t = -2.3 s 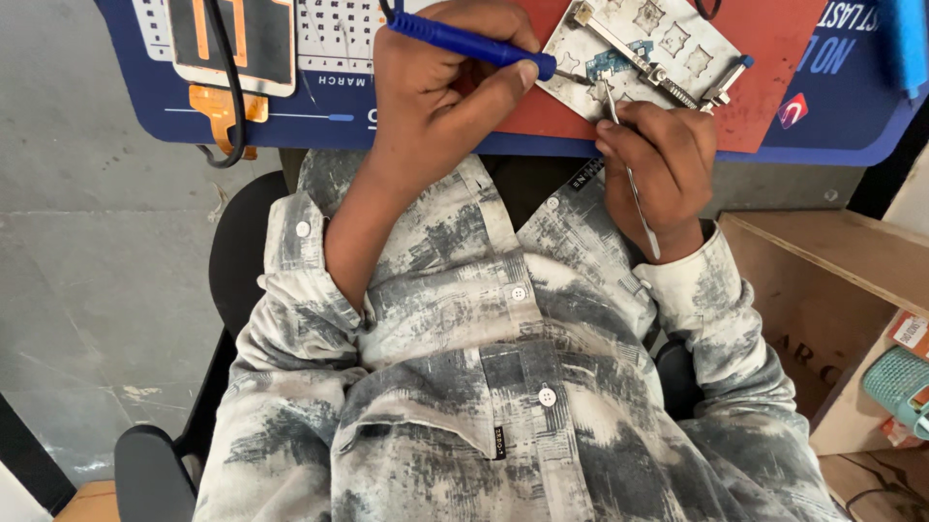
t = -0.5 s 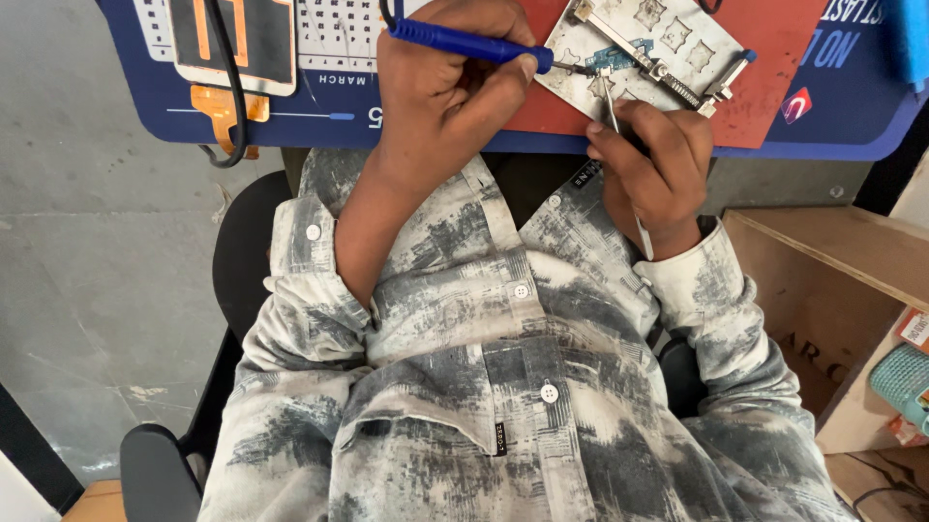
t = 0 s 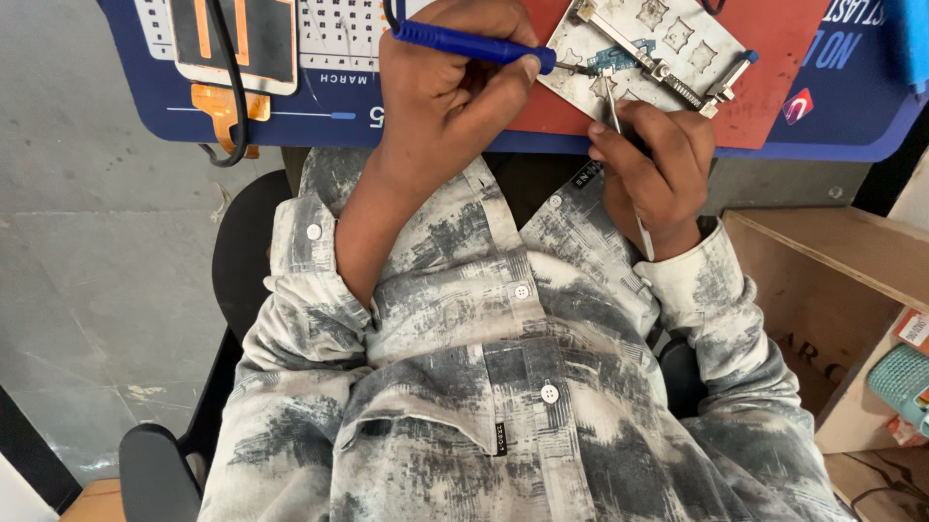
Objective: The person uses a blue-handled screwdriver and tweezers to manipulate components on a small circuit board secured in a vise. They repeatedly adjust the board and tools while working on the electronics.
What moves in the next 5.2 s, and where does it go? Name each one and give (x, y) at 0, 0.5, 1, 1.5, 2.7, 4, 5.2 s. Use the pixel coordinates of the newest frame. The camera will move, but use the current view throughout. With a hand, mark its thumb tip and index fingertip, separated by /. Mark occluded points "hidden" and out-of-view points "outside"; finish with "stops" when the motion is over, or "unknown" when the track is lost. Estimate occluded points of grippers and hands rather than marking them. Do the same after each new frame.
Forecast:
blue-handled soldering tool: (492, 49) (492, 49) (488, 49) (482, 40) (471, 34) (494, 45) (523, 51)
metal tweezers: (629, 174) (627, 173) (626, 173) (626, 175) (697, 108) (772, 118) (714, 115)
metal circuit board vise: (643, 54) (643, 54) (643, 54) (643, 54) (626, 70) (628, 61) (631, 57)
small blue circuit board: (617, 57) (617, 57) (617, 57) (617, 57) (616, 36) (607, 68) (628, 66)
left hand: (527, 50)/(521, 43) (527, 50)/(522, 43) (523, 55)/(526, 42) (519, 46)/(516, 30) (508, 41)/(505, 24) (530, 55)/(524, 45) (552, 60)/(554, 37)
right hand: (590, 137)/(596, 129) (590, 136)/(595, 130) (595, 132)/(596, 128) (592, 129)/(597, 126) (640, 85)/(650, 60) (702, 93)/(704, 75) (662, 72)/(678, 69)

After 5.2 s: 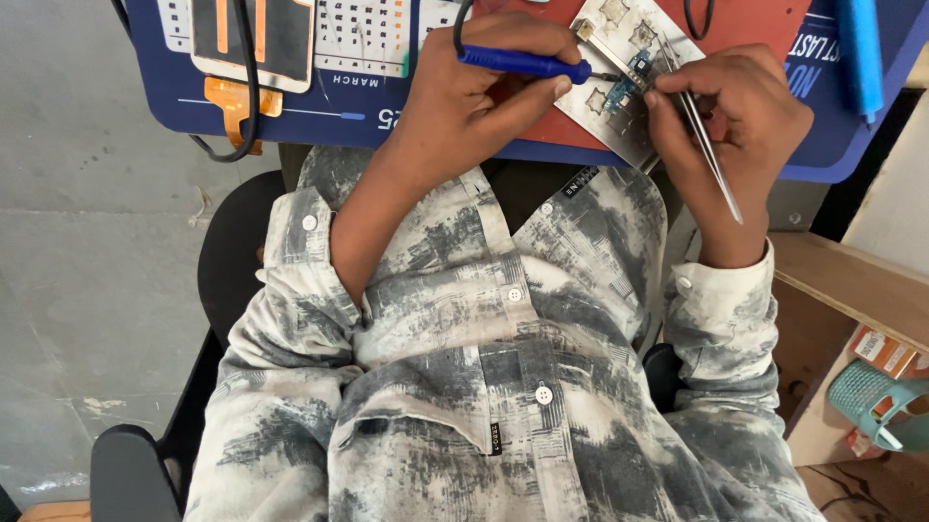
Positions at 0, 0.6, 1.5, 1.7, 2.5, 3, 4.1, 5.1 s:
blue-handled soldering tool: (536, 65) (536, 67) outside outside outside outside stops
metal tweezers: (701, 133) (689, 133) (773, 143) (786, 145) (776, 141) (874, 176) (685, 148) (675, 146)
metal circuit board vise: (627, 78) (624, 79) (646, 77) (647, 81) (647, 81) (647, 81) (636, 76) (643, 73)
left hand: (560, 76)/(564, 55) (554, 80)/(563, 57) outside outside outside (552, 126)/(566, 91) (552, 134)/(581, 90) (555, 69)/outside
right hand: (656, 93)/(670, 91) (656, 103)/(659, 91) (740, 90)/(758, 92) (755, 90)/(773, 94) (760, 111)/(761, 94) (801, 131)/(797, 182) (679, 149)/(676, 133) (675, 146)/(671, 130)

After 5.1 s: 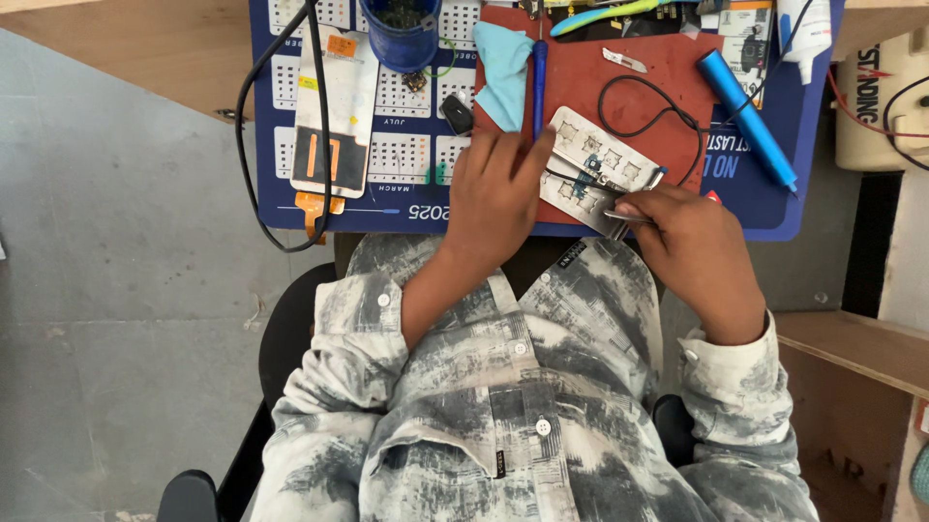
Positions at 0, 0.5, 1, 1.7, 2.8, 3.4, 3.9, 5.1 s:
blue-handled soldering tool: (540, 77) (548, 63) (553, 99) (536, 129) (533, 127) (529, 134) stops
metal tweezers: (630, 218) (631, 217) (630, 220) (625, 224) (624, 180) (606, 174) stops
light blue cloth: (502, 73) (502, 73) (502, 73) (509, 56) (481, 72) (481, 72) (481, 67) (401, 97)
left hand: (532, 173)/(548, 130) (548, 98)/(540, 43) (555, 137)/(548, 106) (518, 111)/(521, 73) (550, 202)/(553, 186) (516, 146)/(508, 123) (480, 107)/(481, 97) (552, 174)/(557, 157)
right hand: (629, 217)/(625, 206) (635, 219)/(623, 205) (635, 222)/(624, 210) (630, 226)/(626, 217) (613, 183)/(626, 170) (602, 182)/(612, 173) (605, 183)/(611, 173) (609, 183)/(623, 172)

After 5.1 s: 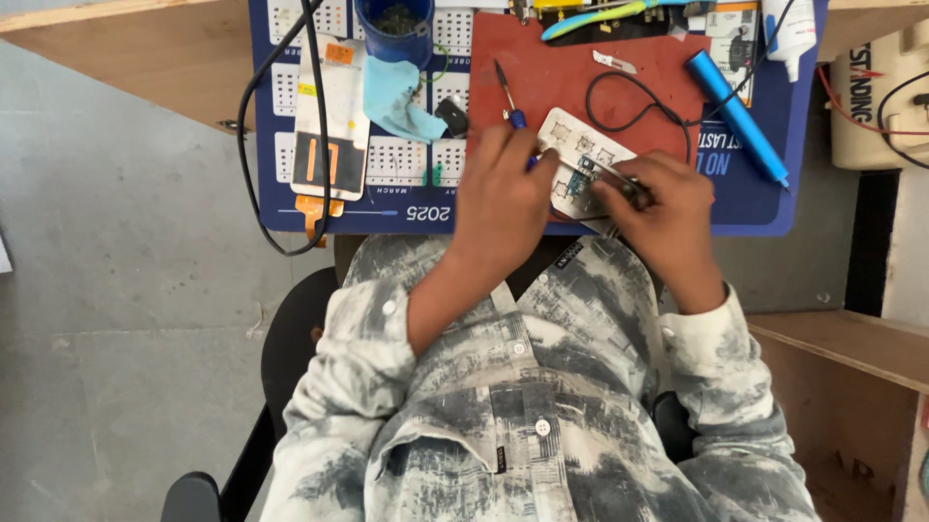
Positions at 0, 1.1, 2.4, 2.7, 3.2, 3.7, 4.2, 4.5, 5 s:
metal tweezers: (602, 173) (607, 179) (596, 183) (596, 181) (601, 183) (599, 189) (594, 189) stops
metal circuit board vise: (585, 171) (582, 168) (578, 160) stops
left hand: (545, 176)/(549, 160) (565, 197)/(558, 177) (566, 207)/(568, 183) (557, 205)/(559, 176) (555, 210)/(558, 176) (558, 207)/(558, 180) (559, 209)/(560, 190) (558, 207)/(558, 193) (551, 203)/(545, 199)
right hand: (602, 185)/(615, 174) (594, 180)/(600, 171) (604, 177)/(595, 168) (585, 183)/(594, 170) (585, 187)/(591, 168) (589, 186)/(598, 172) (593, 186)/(596, 169) stops

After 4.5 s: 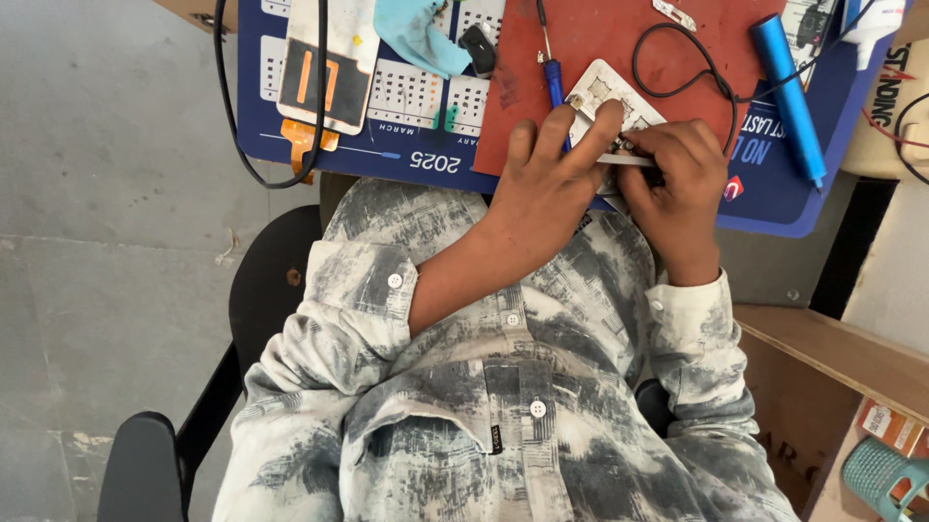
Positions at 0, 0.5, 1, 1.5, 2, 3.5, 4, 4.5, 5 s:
metal tweezers: (626, 160) (625, 157) (620, 156) (621, 161) (627, 153) (600, 170) (600, 167) (636, 217) (631, 210)
metal circuit board vise: (613, 122) (611, 127) (612, 127) (611, 133) (613, 135) (613, 142) (610, 141) (654, 156) (649, 160)
small blue circuit board: (620, 144) (620, 144) (620, 144) (620, 144) (620, 144) hidden hidden (630, 167) (623, 170)
left hand: (585, 177)/(587, 160) (579, 170)/(572, 164) (581, 174)/(575, 171) (575, 194)/(592, 174) (528, 169)/(547, 135) (540, 169)/(555, 133) (538, 161)/(548, 126) (613, 140)/(618, 127) (614, 130)/(615, 122)
right hand: (629, 160)/(633, 138) (629, 159)/(629, 138) (626, 158)/(634, 141) (625, 166)/(628, 143) (638, 159)/(641, 148) (647, 164)/(637, 147) (651, 163)/(650, 151) (618, 210)/(645, 183) (607, 202)/(633, 185)

